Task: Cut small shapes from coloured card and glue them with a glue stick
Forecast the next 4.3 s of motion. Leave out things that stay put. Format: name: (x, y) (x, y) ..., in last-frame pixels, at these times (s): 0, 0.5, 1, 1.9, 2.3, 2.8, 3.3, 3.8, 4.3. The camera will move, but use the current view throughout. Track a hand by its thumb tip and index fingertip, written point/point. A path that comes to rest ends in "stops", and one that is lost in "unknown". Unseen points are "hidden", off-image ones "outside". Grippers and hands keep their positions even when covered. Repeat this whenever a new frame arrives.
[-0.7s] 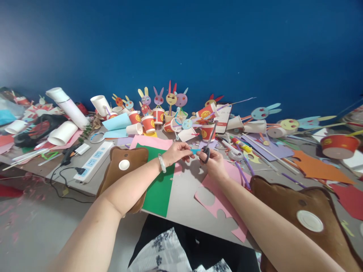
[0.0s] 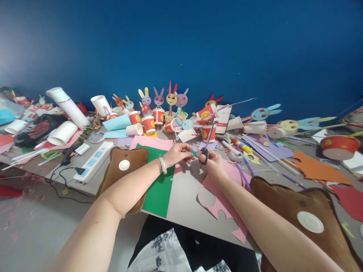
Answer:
left hand: (195, 154)/(192, 152) (191, 153)/(191, 150) (192, 152)/(193, 150) (192, 152)/(199, 153) (198, 155)/(199, 149) (201, 155)/(200, 154) (199, 152)/(196, 153) stops

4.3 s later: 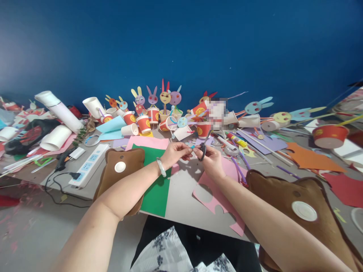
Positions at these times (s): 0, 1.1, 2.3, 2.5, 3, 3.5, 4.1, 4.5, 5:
black-handled scissors: (205, 145) (201, 145) (190, 153) (190, 151) (189, 151) (195, 149) stops
left hand: (195, 149)/(190, 151) (197, 157)/(191, 154) unknown
right hand: (194, 148)/(194, 150) (192, 151)/(194, 153) (187, 158)/(189, 161) (187, 158)/(191, 162) (187, 158)/(191, 161) (191, 154)/(194, 158) stops

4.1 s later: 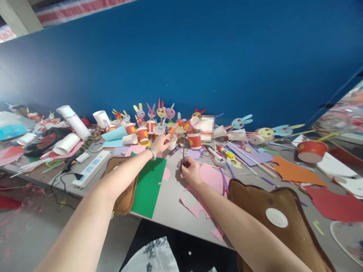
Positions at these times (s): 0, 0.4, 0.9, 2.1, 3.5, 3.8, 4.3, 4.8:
red paper cup with red figure: (195, 141) (195, 141) (195, 141) (195, 141) (195, 141) (197, 141) (202, 138) (197, 136)
left hand: (169, 143)/(170, 143) (165, 140)/(169, 140) (168, 141)/(175, 134) (192, 121)/(197, 119) (184, 113)/(186, 112) (197, 137)/(196, 135) (198, 138)/(198, 139) (196, 139)/(200, 138)

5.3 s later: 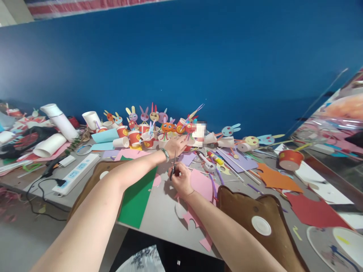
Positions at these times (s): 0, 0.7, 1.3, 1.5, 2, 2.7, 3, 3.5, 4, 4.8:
black-handled scissors: (174, 165) (179, 161) (181, 160) (180, 160) (183, 160) (181, 159) (180, 159) (182, 159) (179, 160) (176, 162)
left hand: (185, 146)/(188, 144) (172, 160)/(173, 162) (174, 166)/(171, 169) (174, 167)/(171, 169) (172, 167)/(170, 170) (173, 168)/(169, 171) (174, 170)/(171, 172) (171, 162)/(168, 163) stops
right hand: (171, 169)/(175, 174) (171, 165)/(174, 168) (172, 163)/(174, 167) (171, 164)/(174, 167) (175, 163)/(176, 166) (174, 165)/(174, 168) (173, 167)/(174, 168) (173, 162)/(175, 168) (170, 165)/(172, 169) (168, 168)/(171, 170)

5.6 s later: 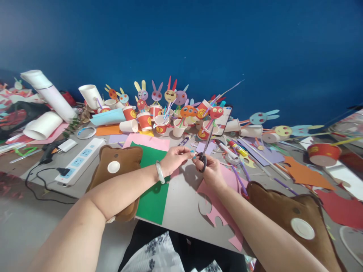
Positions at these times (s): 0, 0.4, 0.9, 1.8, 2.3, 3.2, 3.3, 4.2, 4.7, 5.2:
black-handled scissors: (204, 153) (210, 152) (209, 152) (193, 160) (191, 161) (191, 162) (192, 160) (209, 152) (206, 152) (206, 152)
small blue card piece: (193, 152) (196, 155) (196, 158) (179, 134) (180, 135) (180, 134) (180, 134) (196, 154) (197, 156) (198, 158)
left hand: (199, 153)/(192, 156) (196, 154)/(191, 157) (201, 162)/(195, 162) (180, 133)/(177, 136) (180, 134)/(177, 137) (181, 133)/(177, 137) (181, 133)/(178, 138) (196, 150)/(194, 157) (199, 157)/(200, 158) (199, 159)/(200, 158)
right hand: (194, 158)/(194, 161) (197, 156)/(199, 159) (197, 157)/(198, 160) (198, 169)/(191, 176) (198, 170)/(191, 179) (197, 170)/(191, 178) (198, 168)/(192, 177) (195, 158)/(196, 162) (197, 157)/(199, 165) (200, 157)/(200, 166)

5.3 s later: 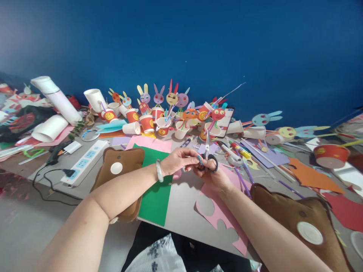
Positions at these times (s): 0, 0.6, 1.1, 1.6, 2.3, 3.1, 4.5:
black-handled scissors: (207, 153) (208, 155) (206, 155) (196, 160) stops
small blue card piece: (200, 159) (196, 155) (197, 153) (189, 141) stops
left hand: (201, 160)/(201, 160) (200, 155)/(194, 156) (199, 154)/(194, 156) (191, 144)/(187, 146) (192, 147)/(188, 147) stops
right hand: (200, 158)/(200, 167) (196, 160)/(197, 162) (194, 161)/(196, 166) (191, 168)/(193, 170) (190, 168)/(194, 171) (190, 168)/(195, 171) (192, 167)/(198, 171)

